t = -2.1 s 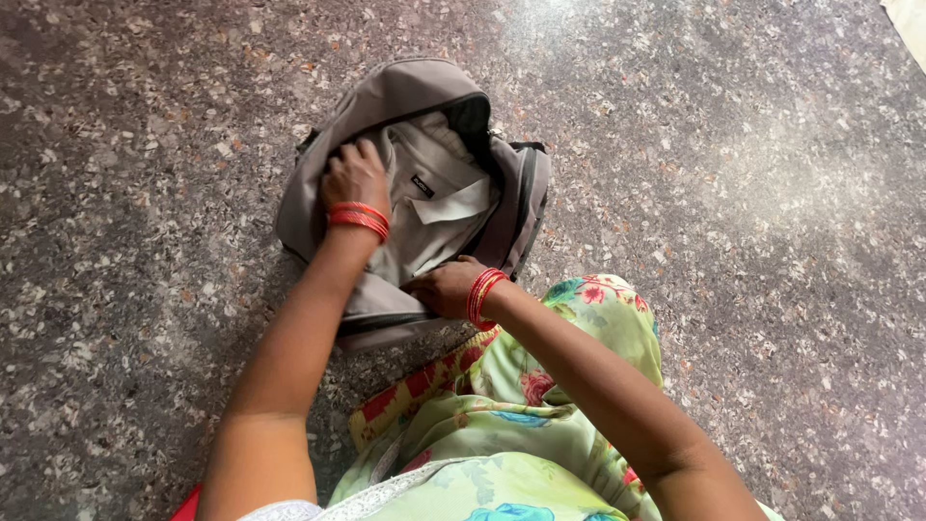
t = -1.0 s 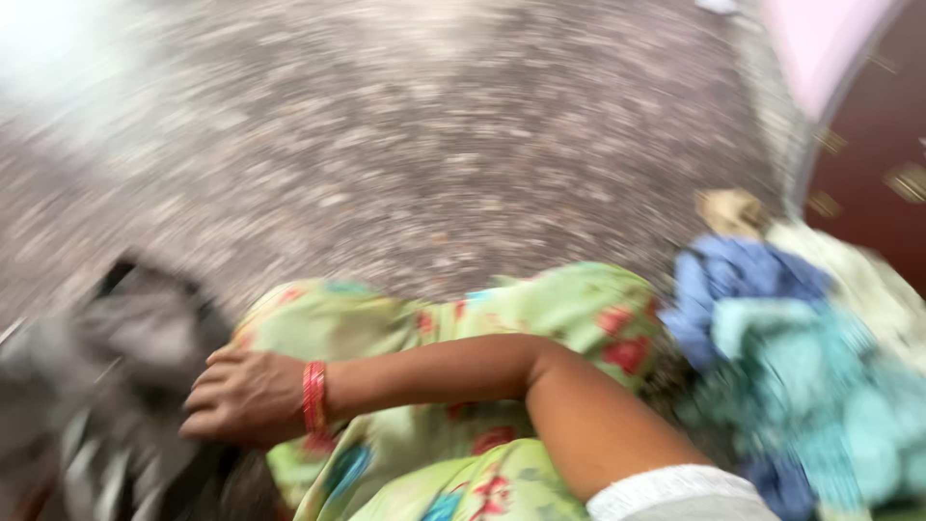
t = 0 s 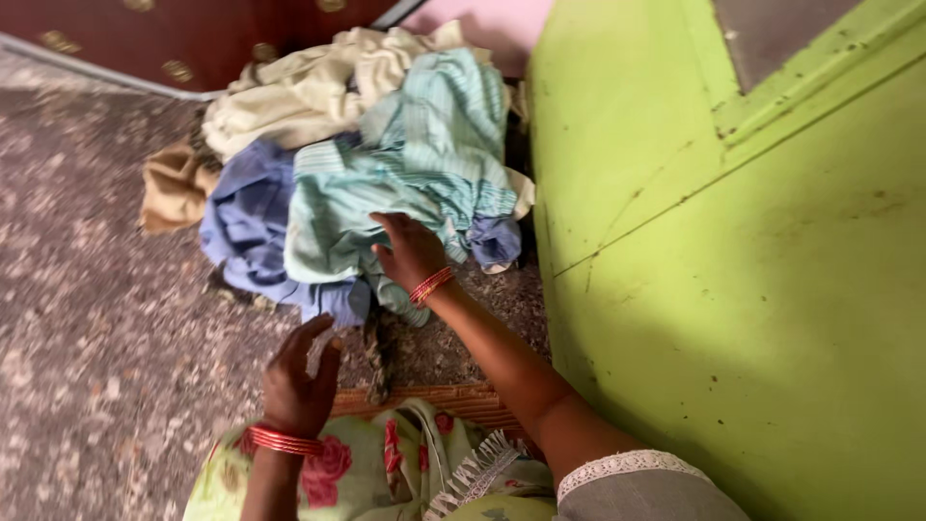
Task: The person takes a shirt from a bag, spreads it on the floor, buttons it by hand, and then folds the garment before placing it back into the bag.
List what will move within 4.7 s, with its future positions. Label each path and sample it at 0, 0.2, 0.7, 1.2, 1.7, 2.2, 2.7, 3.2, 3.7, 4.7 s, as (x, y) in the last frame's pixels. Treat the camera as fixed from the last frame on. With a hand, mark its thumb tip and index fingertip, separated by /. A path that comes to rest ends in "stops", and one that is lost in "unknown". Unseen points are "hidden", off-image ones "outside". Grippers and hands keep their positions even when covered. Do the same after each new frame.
teal striped shirt: (405, 174) (410, 173) (417, 219) (392, 350) (308, 394) outside outside outside outside outside
left hand: (333, 343)/(326, 321) (364, 327)/(360, 309) (279, 302)/(279, 291) (329, 348)/(333, 328) (192, 418)/(198, 409) outside outside outside outside outside
right hand: (373, 250)/(371, 218) (402, 223)/(418, 178) (342, 327)/(345, 315) (430, 266)/(426, 228) (374, 329)/(364, 307) outside (111, 510)/(95, 504) (133, 509)/(131, 477) (135, 520)/(166, 465) (122, 477)/(102, 460)

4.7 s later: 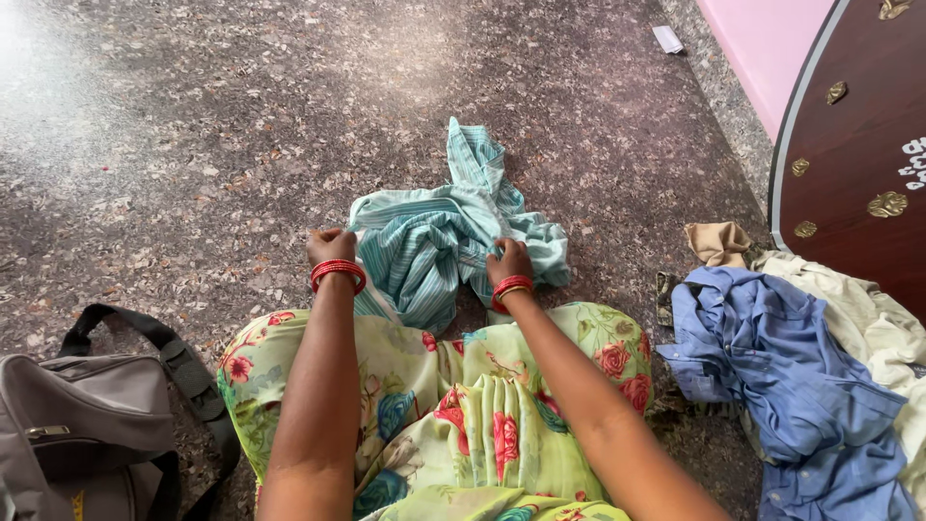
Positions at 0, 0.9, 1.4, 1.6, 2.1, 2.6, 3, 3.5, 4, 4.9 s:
teal striped shirt: (451, 236) (454, 244) (458, 211) (459, 229) (444, 228) (441, 228) (442, 234) stops
left hand: (353, 236)/(340, 230) (361, 246)/(357, 238) (396, 223)/(399, 206) (439, 265)/(436, 249) (405, 272)/(406, 266) (397, 273)/(396, 268) (435, 289)/(439, 284) (439, 293)/(443, 281) (443, 293)/(443, 286) (442, 289)/(439, 278)
right hand: (490, 255)/(499, 242) (500, 263)/(512, 256) (527, 198)/(525, 212) (459, 269)/(470, 276) (442, 286)/(451, 269) (445, 299)/(454, 294) (455, 292)/(459, 298) (459, 286)/(455, 290) (455, 290)/(457, 291) (458, 294)/(454, 290)

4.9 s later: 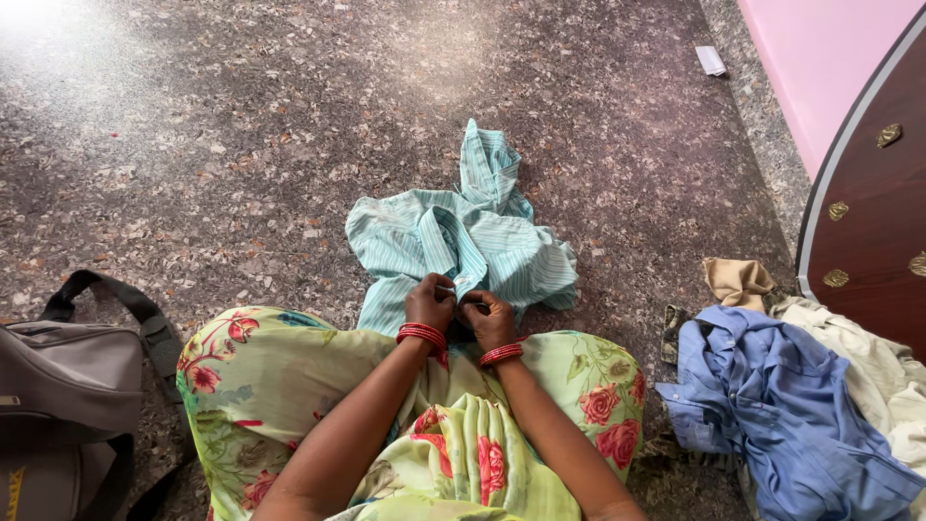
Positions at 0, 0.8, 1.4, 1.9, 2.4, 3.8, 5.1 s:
teal striped shirt: (463, 243) (462, 240) (461, 235) (459, 236) (456, 240) (452, 217) (452, 214)
left hand: (450, 297)/(448, 286) (449, 295)/(438, 278) (456, 313)/(455, 299) (441, 288)/(445, 275) (422, 282)/(424, 274) (450, 242)/(460, 237) (444, 242)/(439, 227)
right hand: (465, 305)/(462, 300) (457, 297)/(462, 290) (479, 279)/(475, 294) (460, 287)/(463, 297) (443, 289)/(457, 295) (465, 234)/(466, 239) (448, 242)/(451, 231)

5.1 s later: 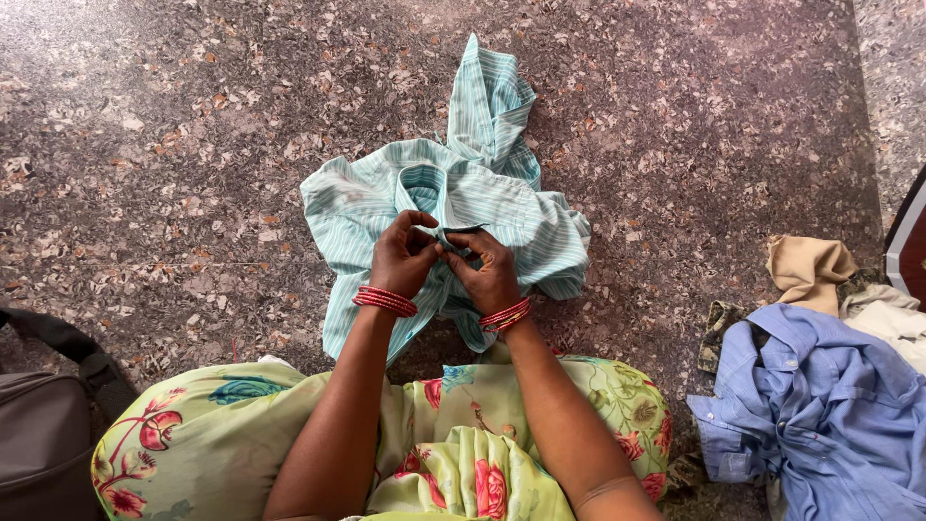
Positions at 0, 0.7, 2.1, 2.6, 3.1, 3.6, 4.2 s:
teal striped shirt: (449, 210) (449, 211) (461, 223) (465, 219) (470, 223) (475, 223) (470, 249)
left hand: (440, 246)/(433, 225) (444, 243)/(446, 221) (447, 260)/(449, 237) (447, 257)/(444, 249) (440, 250)/(439, 243) (468, 263)/(465, 256) (372, 251)/(397, 229)
right hand: (443, 254)/(447, 237) (448, 252)/(453, 237) (462, 245)/(466, 245) (460, 244)/(461, 238) (459, 245)/(457, 242) (480, 255)/(475, 251) (511, 267)/(519, 220)

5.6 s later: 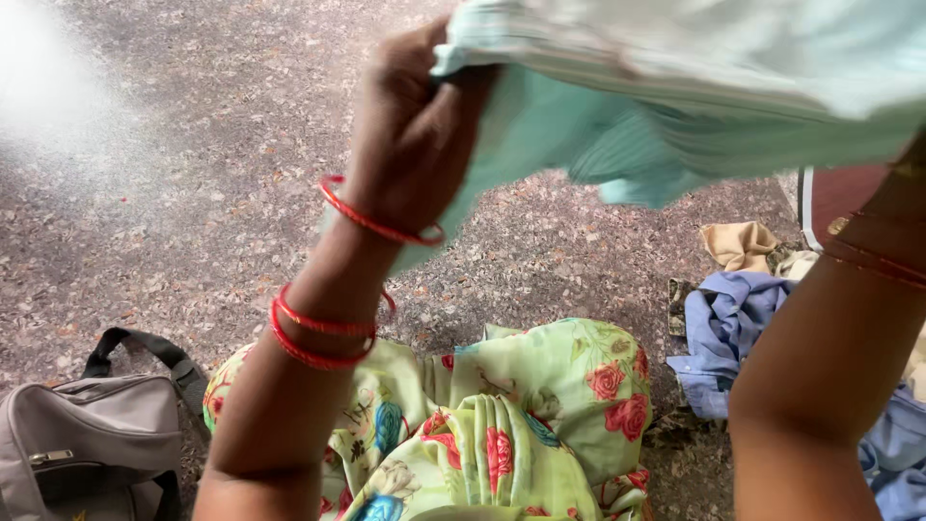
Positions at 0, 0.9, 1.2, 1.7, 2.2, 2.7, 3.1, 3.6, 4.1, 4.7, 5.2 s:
teal striped shirt: (651, 94) (453, 214) (471, 216) (466, 214) (452, 248) (441, 256) (443, 262) (439, 261) (438, 259) (431, 250) (427, 246)
left hand: (480, 73)/(507, 61) (430, 260)/(400, 227) (433, 315)/(413, 272) (405, 303)/(403, 309) (451, 313)/(450, 279) (425, 295)/(431, 282) (439, 295)/(433, 290) (437, 285)/(438, 283) (433, 275)/(429, 266) (428, 258)/(425, 251) (426, 263)/(413, 252)
right hand: (916, 4)/outside (457, 282)/(485, 241) (470, 324)/(493, 275) (496, 320)/(486, 308) (456, 332)/(449, 297) (453, 281)/(452, 273) (450, 299)/(455, 274) (443, 273)/(449, 277) (437, 271)/(442, 272) (437, 259)/(438, 257) (429, 256)/(429, 249)

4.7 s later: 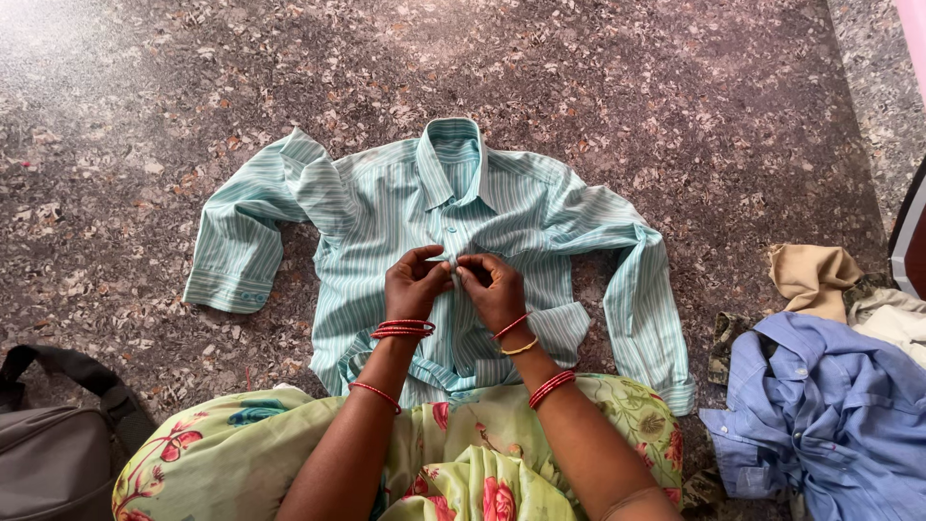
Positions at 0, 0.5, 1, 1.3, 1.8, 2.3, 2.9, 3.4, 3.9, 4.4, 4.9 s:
teal striped shirt: (450, 253) (446, 252) (444, 250) (447, 242) (437, 247) (435, 246) (434, 250) (430, 246) stops
left hand: (446, 263)/(442, 249) (443, 267)/(426, 247) (440, 264)/(437, 251) (437, 255)/(440, 227) (423, 282)/(425, 269) (439, 276)/(435, 273) (435, 274)/(427, 258) (439, 268)/(428, 250) (442, 269)/(430, 247) (438, 263)/(422, 241) (409, 249)/(411, 229)
right hand: (458, 270)/(459, 264) (450, 276)/(451, 268) (465, 261)/(461, 255) (434, 298)/(464, 255) (456, 285)/(457, 271) (448, 272)/(452, 267) (455, 273)/(449, 270) (447, 273)/(449, 267) (443, 275)/(445, 270) (445, 272)/(448, 265) (464, 264)/(466, 251)

